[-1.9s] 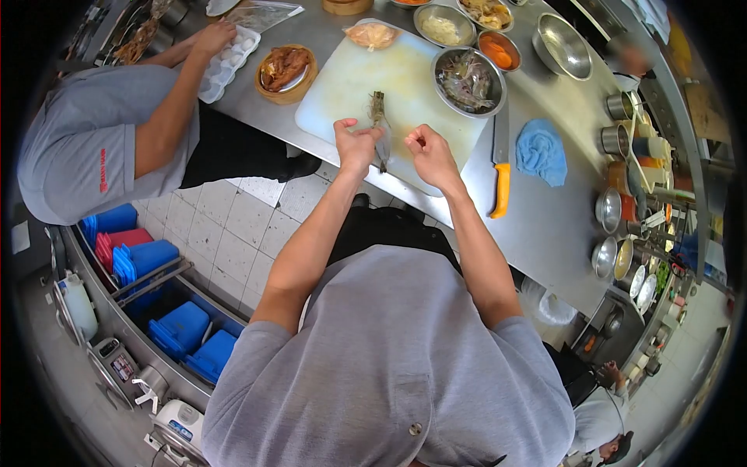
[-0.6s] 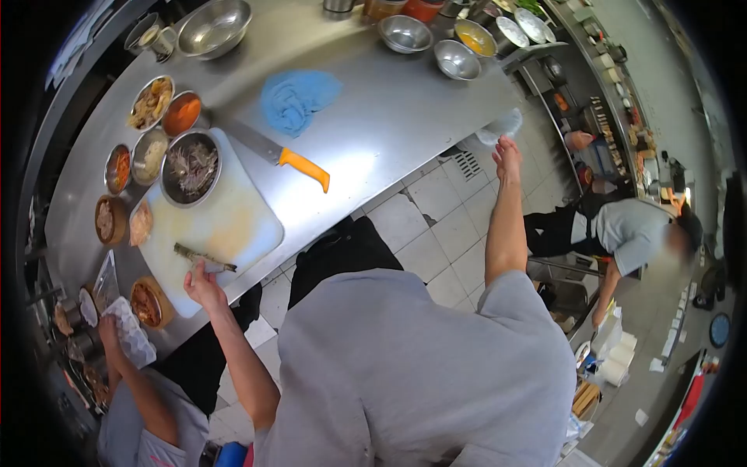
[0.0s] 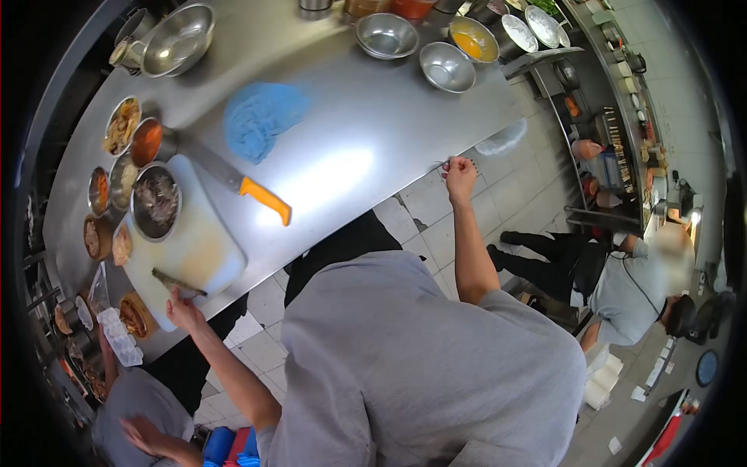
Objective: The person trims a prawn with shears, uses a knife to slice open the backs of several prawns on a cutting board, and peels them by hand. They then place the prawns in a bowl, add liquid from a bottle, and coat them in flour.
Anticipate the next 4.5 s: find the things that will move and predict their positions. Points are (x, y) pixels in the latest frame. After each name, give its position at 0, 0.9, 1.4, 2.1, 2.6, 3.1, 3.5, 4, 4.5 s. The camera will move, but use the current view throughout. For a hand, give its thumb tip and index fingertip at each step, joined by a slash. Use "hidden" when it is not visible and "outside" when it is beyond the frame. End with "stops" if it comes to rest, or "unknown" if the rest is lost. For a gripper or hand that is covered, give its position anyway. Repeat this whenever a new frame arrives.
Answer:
raw prawn: (177, 285) (182, 286) (182, 296) (224, 309) (227, 309) (233, 314) (250, 318) (224, 314) (147, 246)
blue cloth: (263, 118) (263, 118) (263, 118) (263, 118) (263, 118) (263, 118) (263, 118) (263, 118) (246, 135)
left hand: (173, 288)/(170, 294) (177, 287)/(179, 291) (176, 299)/(176, 292) (217, 312)/(215, 306) (221, 317)/(218, 310) (231, 322)/(228, 317) (248, 324)/(239, 330) (227, 323)/(214, 332) (139, 255)/(138, 255)
right hand: (452, 156)/(450, 160) (439, 164)/(446, 165) (467, 157)/(468, 156) (517, 101)/(518, 100) (520, 106)/(518, 101) (534, 122)/(536, 114) (543, 128)/(547, 118) (382, 113)/(373, 99) (260, 150)/(253, 132)

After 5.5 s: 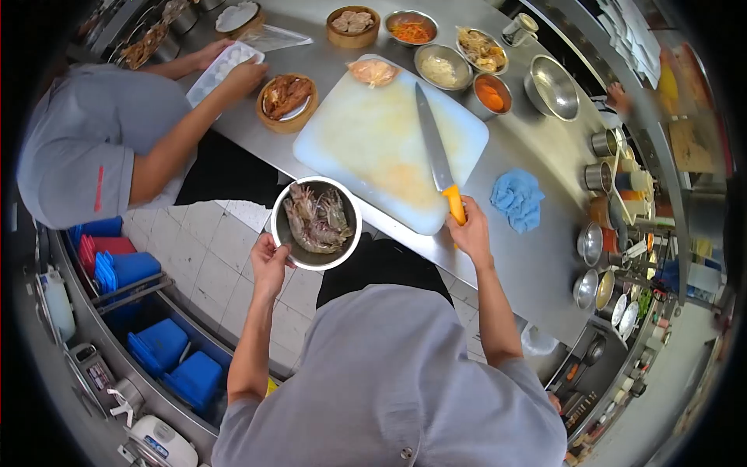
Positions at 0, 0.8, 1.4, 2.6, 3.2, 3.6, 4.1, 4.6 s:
steel bowl of prawns: (316, 222) (306, 225) (460, 182) (515, 235) (505, 231) stops
blue cloth: (517, 198) (517, 198) (519, 208) (559, 246) stops
translucent squeeze bottle: hidden hidden hidden (710, 281) (653, 290) (563, 272) (567, 272) (556, 275)
left hand: (287, 244)/(284, 247) (278, 249)/(275, 253) (419, 189)/(411, 190) (480, 239)/(474, 239) (485, 239)/(471, 228) (485, 244)/(476, 247) (484, 248)/(476, 251) (483, 249)/(476, 253)
right hand: (455, 216)/(461, 200) (411, 181)/(410, 172) (526, 228)/(530, 222) (706, 272)/(709, 284) (647, 295)/(654, 281) (570, 288)/(574, 264) (576, 285)/(575, 275) (564, 291)/(569, 266)

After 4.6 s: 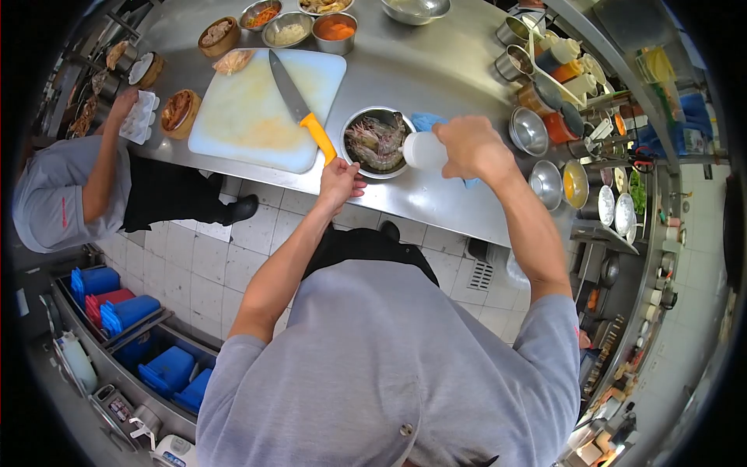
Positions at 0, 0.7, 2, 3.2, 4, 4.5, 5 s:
steel bowl of prawns: (378, 142) (379, 142) (383, 146) (386, 147) (373, 133) (362, 136) (362, 133)
translucent squeeze bottle: (432, 151) (455, 152) (612, 155) hidden hidden hidden hidden
left hand: (358, 162)/(353, 169) (359, 163)/(355, 170) (356, 165)/(351, 170) (360, 169)/(361, 161) (342, 156)/(342, 153) (334, 160)/(332, 159) (333, 153)/(330, 155)
right hand: (454, 167)/(449, 135) (470, 175)/(471, 145) (620, 157)/(607, 143) (411, 169)/(416, 150) (398, 162)/(404, 137) (388, 163)/(392, 137) (387, 158)/(394, 134)

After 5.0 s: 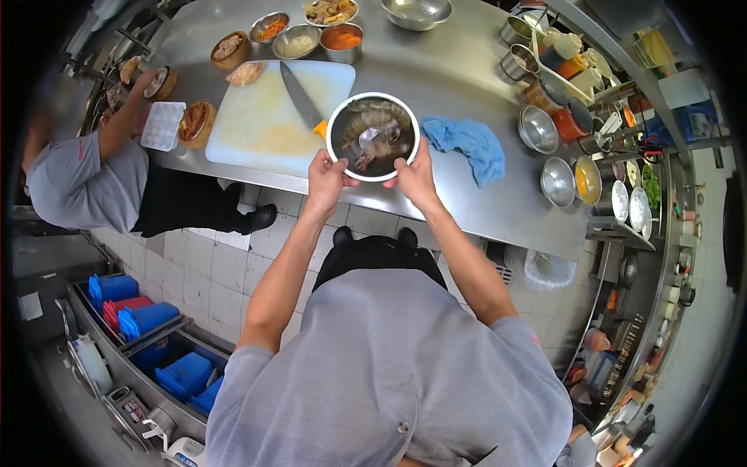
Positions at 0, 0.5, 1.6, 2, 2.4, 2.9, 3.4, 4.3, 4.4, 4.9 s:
steel bowl of prawns: (372, 137) (371, 137) (325, 157) (338, 203) (341, 233) (276, 278) (175, 298) (96, 294) (94, 290) (84, 264)
blue cloth: (469, 146) (469, 146) (463, 144) (470, 212) (563, 229) (436, 143) (436, 143) hidden hidden hidden
left hand: (344, 157)/(342, 159) (341, 155)/(339, 159) (303, 185)/(302, 183) (325, 237)/(322, 235) (329, 270)/(324, 273) (282, 310)/(278, 313) (191, 322)/(188, 325) (104, 307)/(103, 309) (100, 303)/(100, 306) (86, 276)/(86, 278)
right hand: (397, 159)/(402, 136) (395, 159)/(400, 137) (448, 132)/(458, 124) (474, 236)/(473, 220) (566, 232)/(572, 227) (402, 178)/(400, 171) (216, 259)/(215, 256) (99, 289)/(93, 286) (91, 294)/(83, 291) (85, 256)/(83, 259)

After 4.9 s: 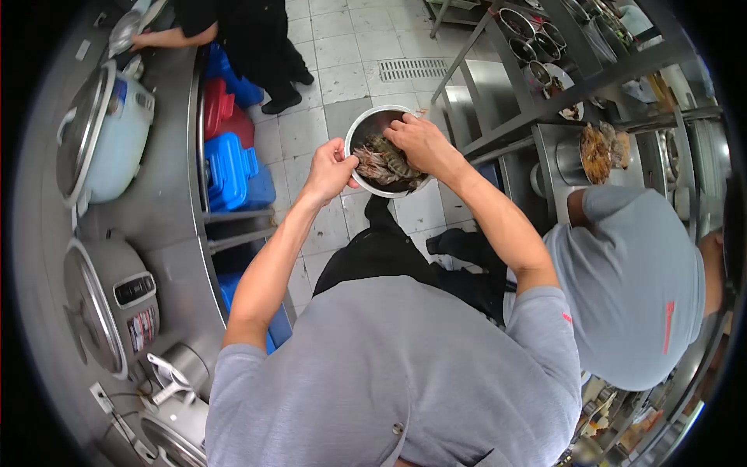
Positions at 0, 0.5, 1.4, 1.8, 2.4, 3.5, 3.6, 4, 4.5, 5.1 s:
steel bowl of prawns: (390, 151) (411, 28) outside outside outside outside outside outside stops
left hand: (356, 157)/(350, 159) (384, 33)/(378, 32) outside outside outside outside outside outside stops
right hand: (408, 146)/(395, 138) (428, 22)/(434, 12) outside outside outside (558, 28)/(560, 32) (565, 48)/(567, 53) (567, 89)/(571, 96) (565, 104)/(567, 110) (569, 88)/(568, 91)

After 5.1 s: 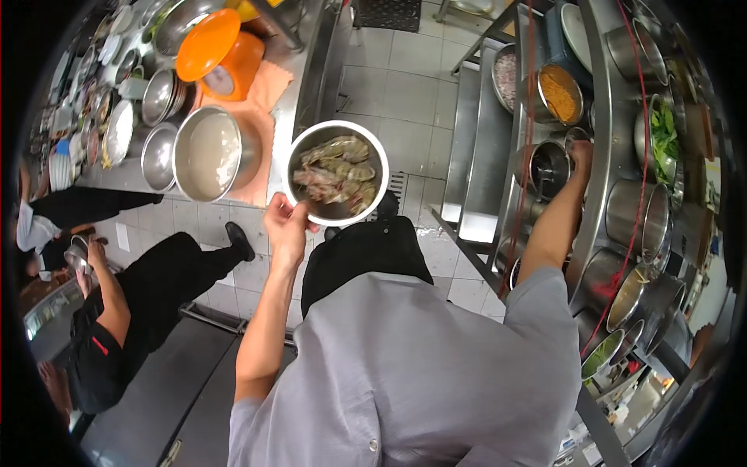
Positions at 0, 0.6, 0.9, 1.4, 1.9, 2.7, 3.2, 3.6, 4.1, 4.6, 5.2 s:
steel bowl of prawns: (336, 173) (342, 177) (351, 204) (368, 220) (374, 219) (393, 228) (392, 236) (391, 239) (400, 227) (399, 235) (401, 233)
left hand: (306, 202)/(297, 205) (309, 185)/(309, 181) (314, 210)/(316, 205) (334, 220)/(334, 216) (339, 222)/(340, 217) (357, 228)/(358, 227) (358, 236)/(361, 232) (360, 238)/(361, 233) (364, 232)/(368, 227) stops
right hand: (569, 143)/(568, 143) (401, 181)/(411, 167) (359, 263)/(370, 239) (383, 303)/(394, 284) (399, 304)/(402, 280) (431, 310)/(438, 294) (441, 317)/(447, 303) (443, 322)/(451, 310) (440, 319)/(446, 304) (444, 319)/(448, 305) (458, 317)/(459, 304)

